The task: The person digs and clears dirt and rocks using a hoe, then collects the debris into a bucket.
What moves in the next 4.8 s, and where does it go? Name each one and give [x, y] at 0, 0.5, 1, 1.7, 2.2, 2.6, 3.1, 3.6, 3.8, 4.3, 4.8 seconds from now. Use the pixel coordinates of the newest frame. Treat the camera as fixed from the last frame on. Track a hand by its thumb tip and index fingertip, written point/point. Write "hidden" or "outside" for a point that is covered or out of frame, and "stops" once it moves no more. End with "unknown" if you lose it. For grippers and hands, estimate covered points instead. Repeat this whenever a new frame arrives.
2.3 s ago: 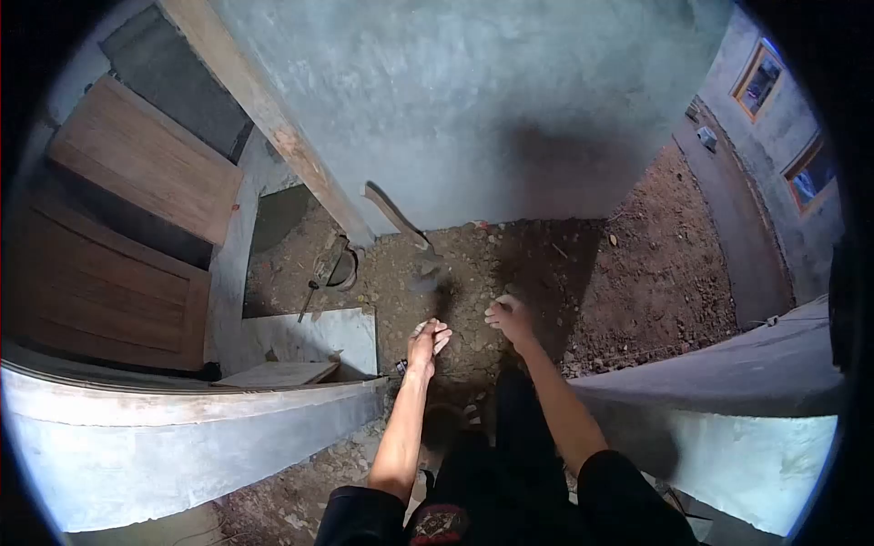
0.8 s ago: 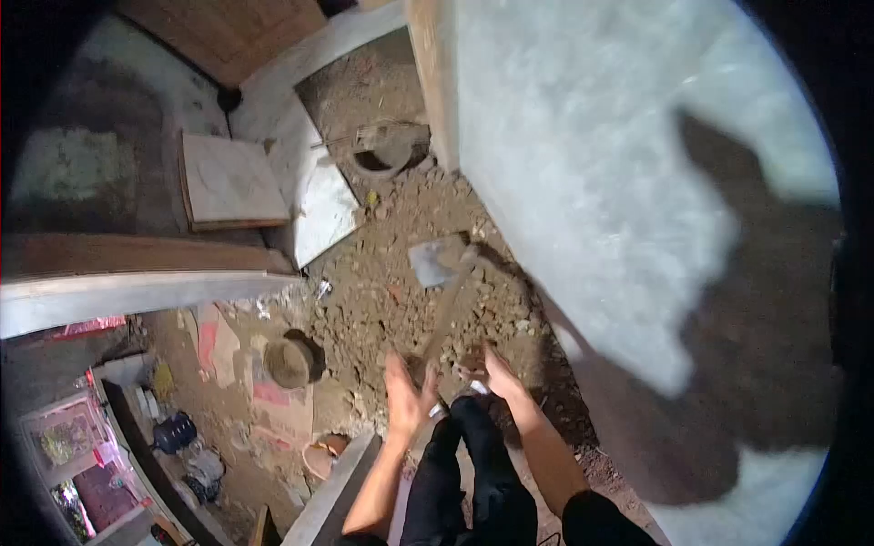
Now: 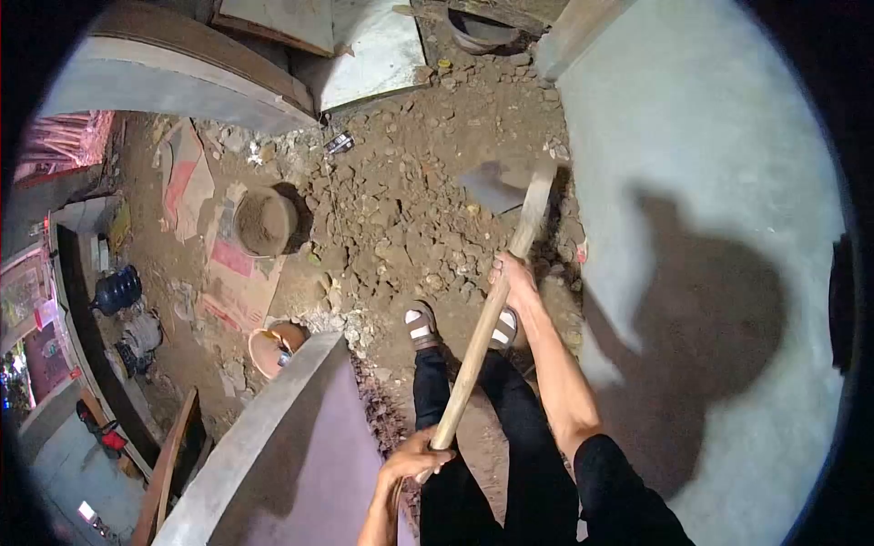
wooden-handled hoe: [508, 273] [552, 237] [499, 281] [519, 274] [347, 276] [290, 274] [409, 195] [510, 223] [495, 267] [471, 256] [395, 249]
left hand: [454, 455]/[453, 440] [538, 365]/[523, 343] [443, 405]/[430, 390] [467, 383]/[455, 379] [198, 461]/[196, 446] [293, 439]/[276, 427] [392, 406]/[383, 392] [502, 366]/[482, 345] [483, 433]/[465, 417] [406, 400]/[382, 371] [201, 430]/[188, 406]
right hand: [498, 253]/[500, 255] [540, 195]/[546, 196] [497, 250]/[497, 252] [525, 233]/[531, 238] [322, 232]/[334, 233] [242, 270]/[249, 268] [346, 216]/[384, 191] [484, 189]/[486, 192] [470, 245]/[472, 246] [464, 212]/[468, 213] [381, 202]/[395, 205]

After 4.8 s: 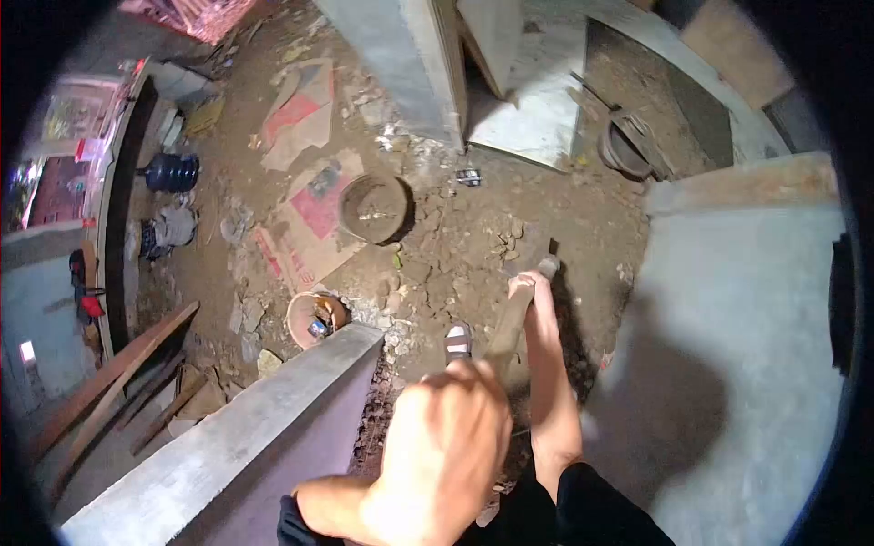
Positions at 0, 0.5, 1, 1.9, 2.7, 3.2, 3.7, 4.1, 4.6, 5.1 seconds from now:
wooden-handled hoe: [516, 308] [370, 264] [496, 262] [598, 392] [588, 419] [480, 377] [368, 271] [448, 253] [535, 251] [517, 327]
left hand: [475, 418]/[465, 396] [345, 429]/[334, 413] [451, 425]/[449, 413] [557, 490]/[556, 482] [569, 486]/[566, 479] [404, 479]/[402, 471] [347, 423]/[342, 413] [417, 414]/[413, 406] [532, 374]/[528, 365] [492, 456]/[482, 441]
right hand: [525, 270]/[534, 278] [367, 246]/[370, 250] [479, 260]/[492, 253] [595, 370]/[594, 370] [592, 373]/[595, 381] [510, 323]/[515, 333] [356, 264]/[361, 268] [434, 254]/[442, 255] [531, 225]/[533, 228] [516, 308]/[518, 312]

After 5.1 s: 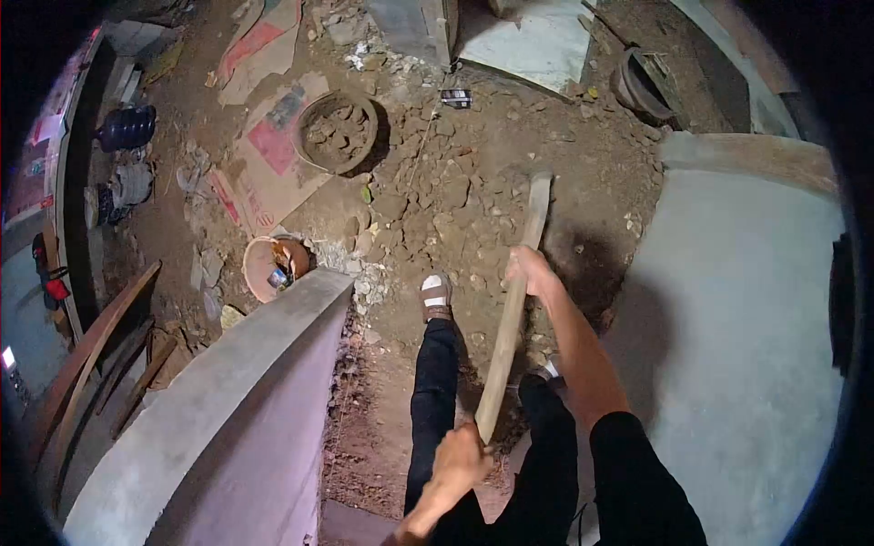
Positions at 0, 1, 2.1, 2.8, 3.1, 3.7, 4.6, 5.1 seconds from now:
wooden-handled hoe: [519, 280] [355, 227] [600, 247] [572, 335] [603, 283] [556, 355] [466, 283] [339, 219]
left hand: [485, 451]/[472, 429] [134, 380]/[125, 356] [495, 410]/[492, 391] [522, 495]/[515, 478] [559, 427]/[553, 410] [531, 474]/[527, 461] outside/[174, 510] [231, 402]/[242, 391]
right hand: [515, 254]/[517, 259] [370, 157]/[382, 171] [593, 226]/[590, 237] [585, 321]/[588, 331] [621, 264]/[628, 261] [566, 326]/[569, 333] [499, 235]/[509, 245] [310, 177]/[316, 180]

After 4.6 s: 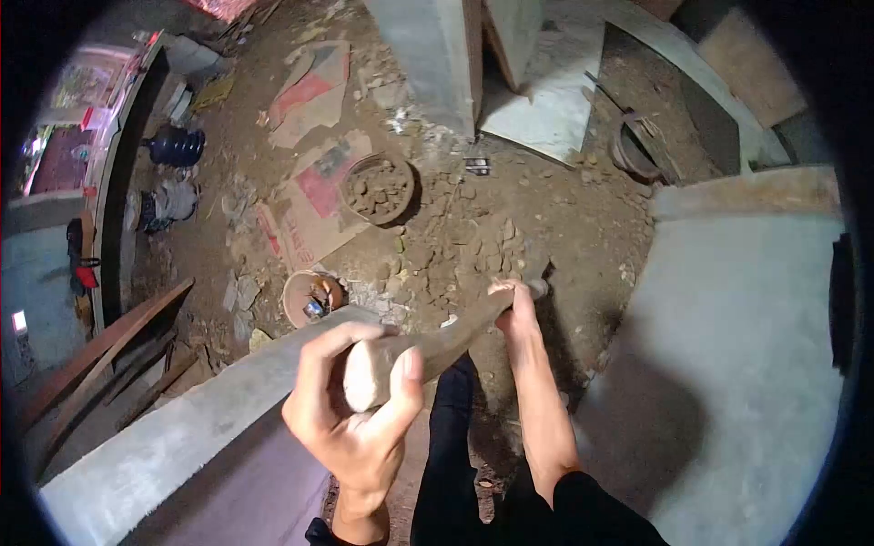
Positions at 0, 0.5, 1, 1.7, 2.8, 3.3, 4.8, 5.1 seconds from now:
wooden-handled hoe: [481, 314] [403, 268] [422, 240] [548, 293] [641, 256] [641, 256] [641, 256] hidden
muddy gray bucket with wire handle: [378, 188] [378, 188] [378, 188] [378, 188] [378, 188] [378, 188] [368, 183] [338, 179]
left hand: [417, 352]/[369, 331] [283, 389]/[292, 384] [365, 406]/[377, 407] [535, 371]/[527, 395] [534, 377]/[535, 378] [378, 285]/[383, 290] [348, 191]/[358, 206] [313, 173]/[319, 191]
right hand: [506, 277]/[513, 285] [365, 224]/[369, 227] [371, 235]/[397, 220] [557, 295]/[575, 280] [647, 317]/[635, 309] [425, 277]/[425, 276] [366, 163]/[369, 160] [346, 150]/[356, 148]

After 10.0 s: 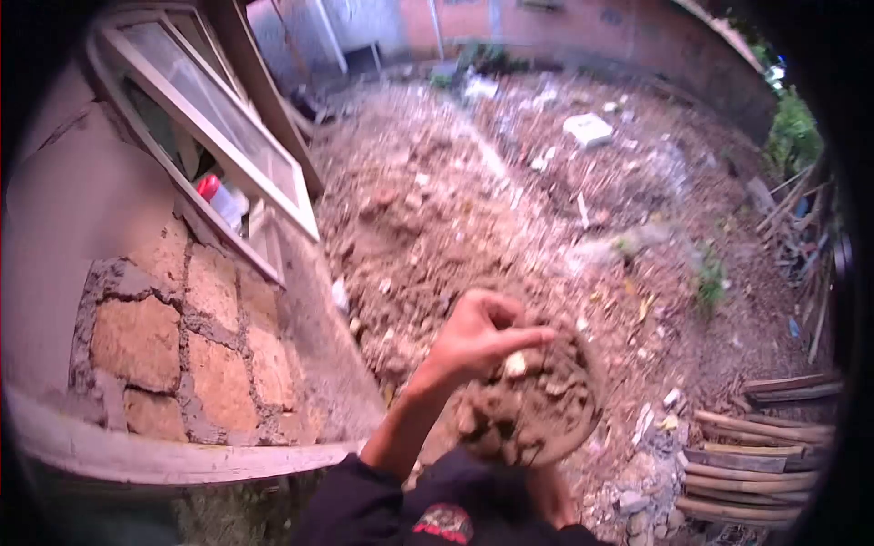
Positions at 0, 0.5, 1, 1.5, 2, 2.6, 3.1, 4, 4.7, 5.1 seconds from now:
muddy gray bucket with wire handle: [524, 389] [509, 237] [480, 160] [478, 135] [479, 147] [455, 168] [419, 327] outside outside outside
left hand: [551, 334]/[507, 348] [483, 210]/[477, 210] [455, 175]/[460, 181] [456, 150]/[459, 156] [454, 151]/[455, 157] [468, 188]/[465, 179] [452, 327]/[443, 320] outside outside outside
right hand: [539, 396]/[515, 390] [538, 246]/[514, 250] [510, 129]/[510, 143] [491, 108]/[506, 112] [501, 132]/[515, 142] [506, 184]/[486, 208] [448, 297]/[447, 327] [343, 544]/outside [302, 545]/outside [252, 534]/[270, 540]

